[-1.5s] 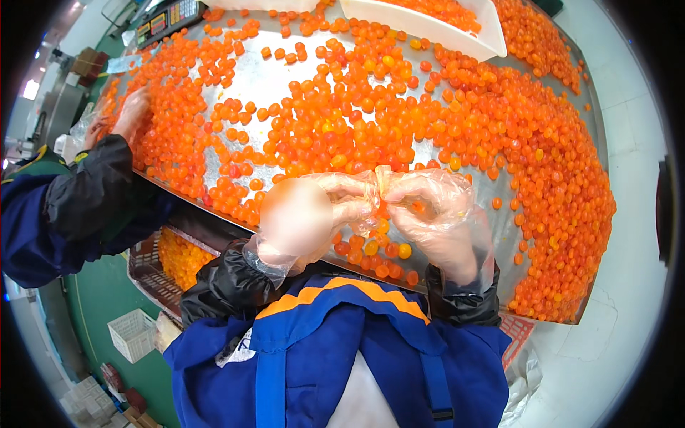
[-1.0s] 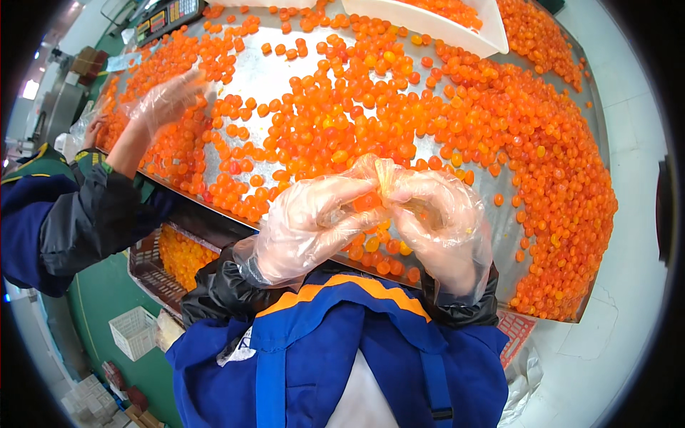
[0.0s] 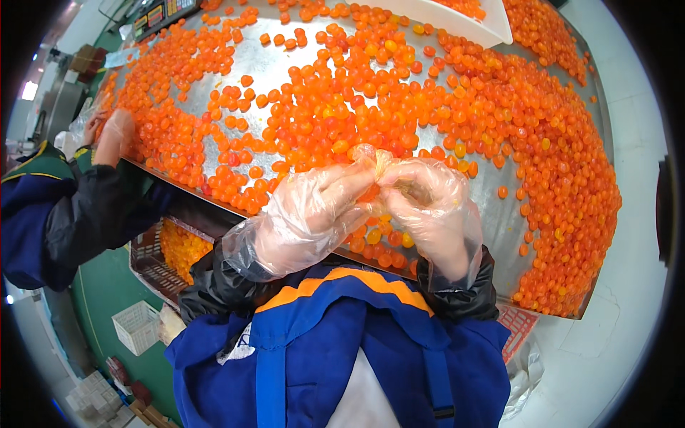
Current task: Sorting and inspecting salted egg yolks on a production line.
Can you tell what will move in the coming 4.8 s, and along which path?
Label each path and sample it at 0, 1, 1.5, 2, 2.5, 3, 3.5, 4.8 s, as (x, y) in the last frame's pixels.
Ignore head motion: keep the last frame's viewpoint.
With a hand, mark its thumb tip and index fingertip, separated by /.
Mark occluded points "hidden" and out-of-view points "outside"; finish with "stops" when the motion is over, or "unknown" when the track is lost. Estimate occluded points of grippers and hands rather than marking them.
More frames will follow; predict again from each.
red-orange egg yolk: hidden hidden hidden (400, 174) (393, 180) (391, 187) (381, 187) hidden
left hand: (361, 213)/(372, 173) (388, 153)/(386, 145) (397, 154)/(395, 150) (397, 192)/(408, 165) (392, 197)/(402, 172) (384, 203)/(389, 181) (372, 201)/(377, 182) (290, 187)/(285, 177)
right hand: (384, 192)/(382, 177) (491, 154)/(492, 141) (480, 158)/(482, 146) (418, 175)/(417, 165) (409, 185)/(408, 174) (406, 186)/(403, 176) (396, 190)/(392, 176) (401, 166)/(401, 157)

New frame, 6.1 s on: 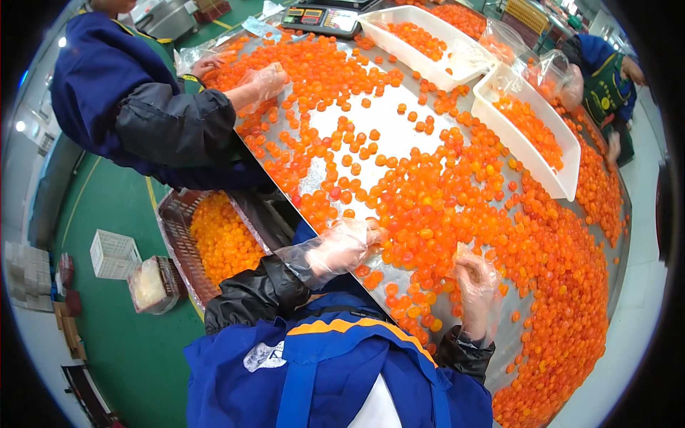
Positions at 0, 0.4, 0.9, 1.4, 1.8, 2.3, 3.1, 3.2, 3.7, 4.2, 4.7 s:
heap of orange egg yolks: (430, 219) (430, 219) (430, 219) (430, 219) (430, 219) (445, 246) (447, 265) (445, 267) (443, 268) (443, 269) (422, 266)
left hand: (377, 249)/(384, 239) (379, 249)/(384, 238) (380, 243)/(378, 233) (367, 215)/(373, 208) (357, 201)/(355, 192) (415, 204)/(411, 215) (438, 203)/(435, 200) (427, 203)/(427, 204) (411, 233)/(416, 218) (386, 247)/(409, 237) (394, 248)/(399, 239)
right hand: (459, 268)/(461, 261) (474, 268)/(476, 262) (536, 373)/(539, 367) (499, 427)/(510, 422) (540, 286)/(545, 280) (492, 234)/(497, 225) (507, 296)/(510, 275) (512, 312)/(520, 292) (488, 301)/(497, 289) (487, 290)/(492, 266) (444, 264)/(446, 267)

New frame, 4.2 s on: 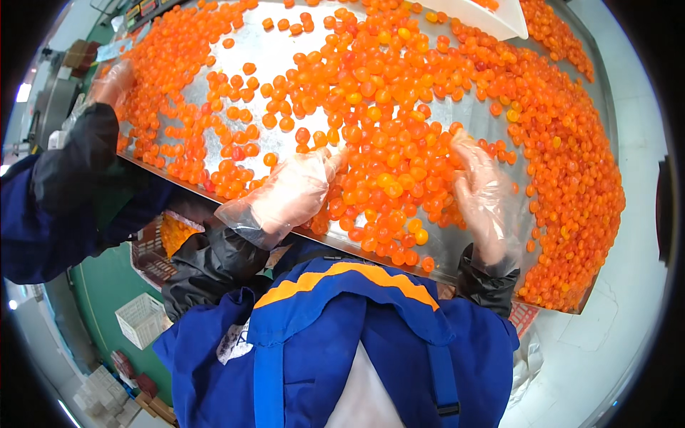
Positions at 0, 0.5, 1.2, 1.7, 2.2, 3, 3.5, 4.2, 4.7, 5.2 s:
heap of orange egg yolks: (391, 177) (369, 179) (370, 168) (370, 168) (370, 168) (370, 168) (370, 168) (370, 168) (370, 168) (378, 160)
left hand: (319, 179)/(338, 155) (325, 178)/(325, 165) (364, 175)/(372, 157) (362, 191)/(369, 178) (340, 188)/(346, 167) (306, 174)/(303, 159) (298, 174)/(296, 156) (301, 171)/(300, 157) (284, 164)/(281, 153) (274, 167)/(268, 153)
right hand: (462, 174)/(455, 144) (398, 162)/(405, 162) (388, 185)/(384, 163) (384, 191)/(378, 175) (398, 185)/(393, 168) (533, 190)/(533, 181) (544, 322)/(552, 314) (459, 237)/(456, 216) (451, 237)/(439, 222) (397, 204)/(386, 179)

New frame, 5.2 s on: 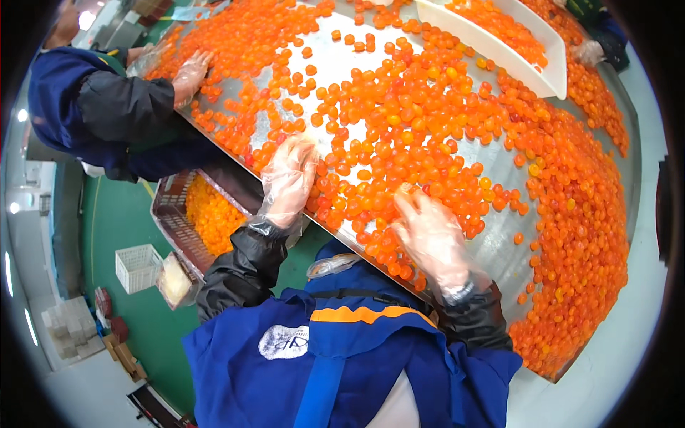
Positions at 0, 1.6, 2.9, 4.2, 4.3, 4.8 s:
heap of orange egg yolks: (401, 177) (401, 197) (414, 166) stops
left hand: (313, 159)/(312, 146) (326, 169)/(329, 158) (421, 208)/(442, 177) (410, 183)/(423, 206) stops
right hand: (408, 222)/(405, 197) (469, 202)/(458, 200) (468, 215)/(462, 201) (446, 198)/(450, 183) (444, 199)/(446, 184) (438, 215)/(439, 198)

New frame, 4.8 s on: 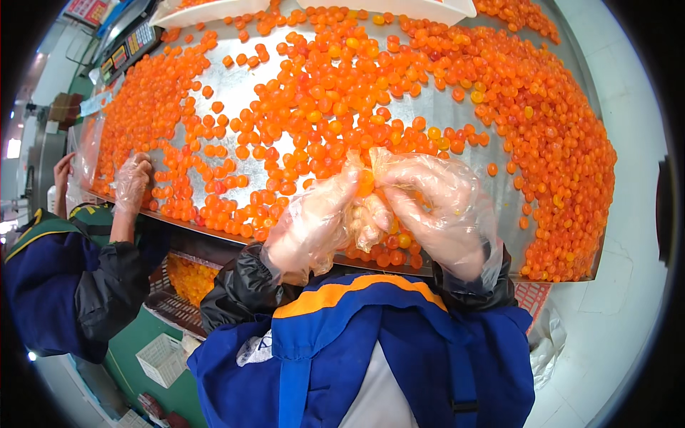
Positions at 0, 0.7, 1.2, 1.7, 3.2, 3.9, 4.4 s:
left hand: (348, 171)/(379, 187) (364, 179)/(387, 192) (363, 167)/(376, 179) (285, 162)/(288, 140) (346, 160)/(348, 133) (394, 168)/(401, 157) (395, 173)/(395, 165)
right hand: (394, 194)/(387, 177) (455, 168)/(452, 153) (550, 323)/(552, 318) (566, 267)/(572, 249) (447, 140)/(440, 126) (422, 172)/(420, 154) (416, 173)/(412, 160)

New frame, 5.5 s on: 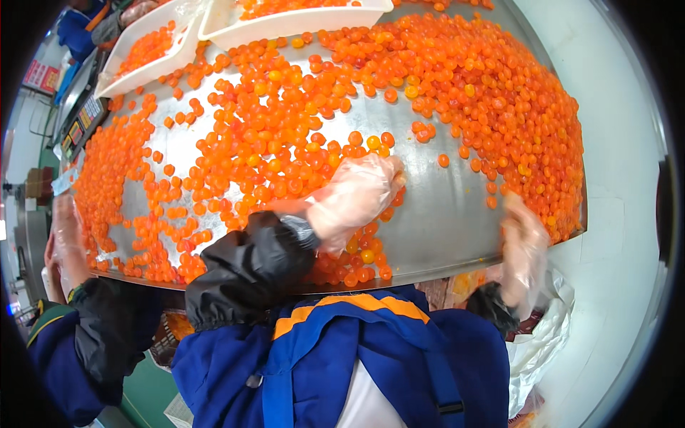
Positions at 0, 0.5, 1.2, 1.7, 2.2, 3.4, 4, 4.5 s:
heap of orange egg yolks: (316, 177) (316, 177) (316, 177) (300, 185) (280, 205) (282, 219) (290, 220) (290, 220)
left hand: (401, 183)/(394, 181) (362, 220)/(364, 190) (262, 189)/(255, 164) (220, 138)/(213, 143) (231, 127)/(248, 129) (220, 232)/(216, 221) (296, 217)/(299, 198) (286, 208)/(284, 198)
right hand: (513, 220)/(513, 206) (365, 204)/(360, 192) (523, 229)/(521, 219) (376, 101)/(389, 88) (254, 148)/(253, 122) (353, 128)/(357, 116) (319, 152)/(312, 144) (334, 166)/(318, 158)

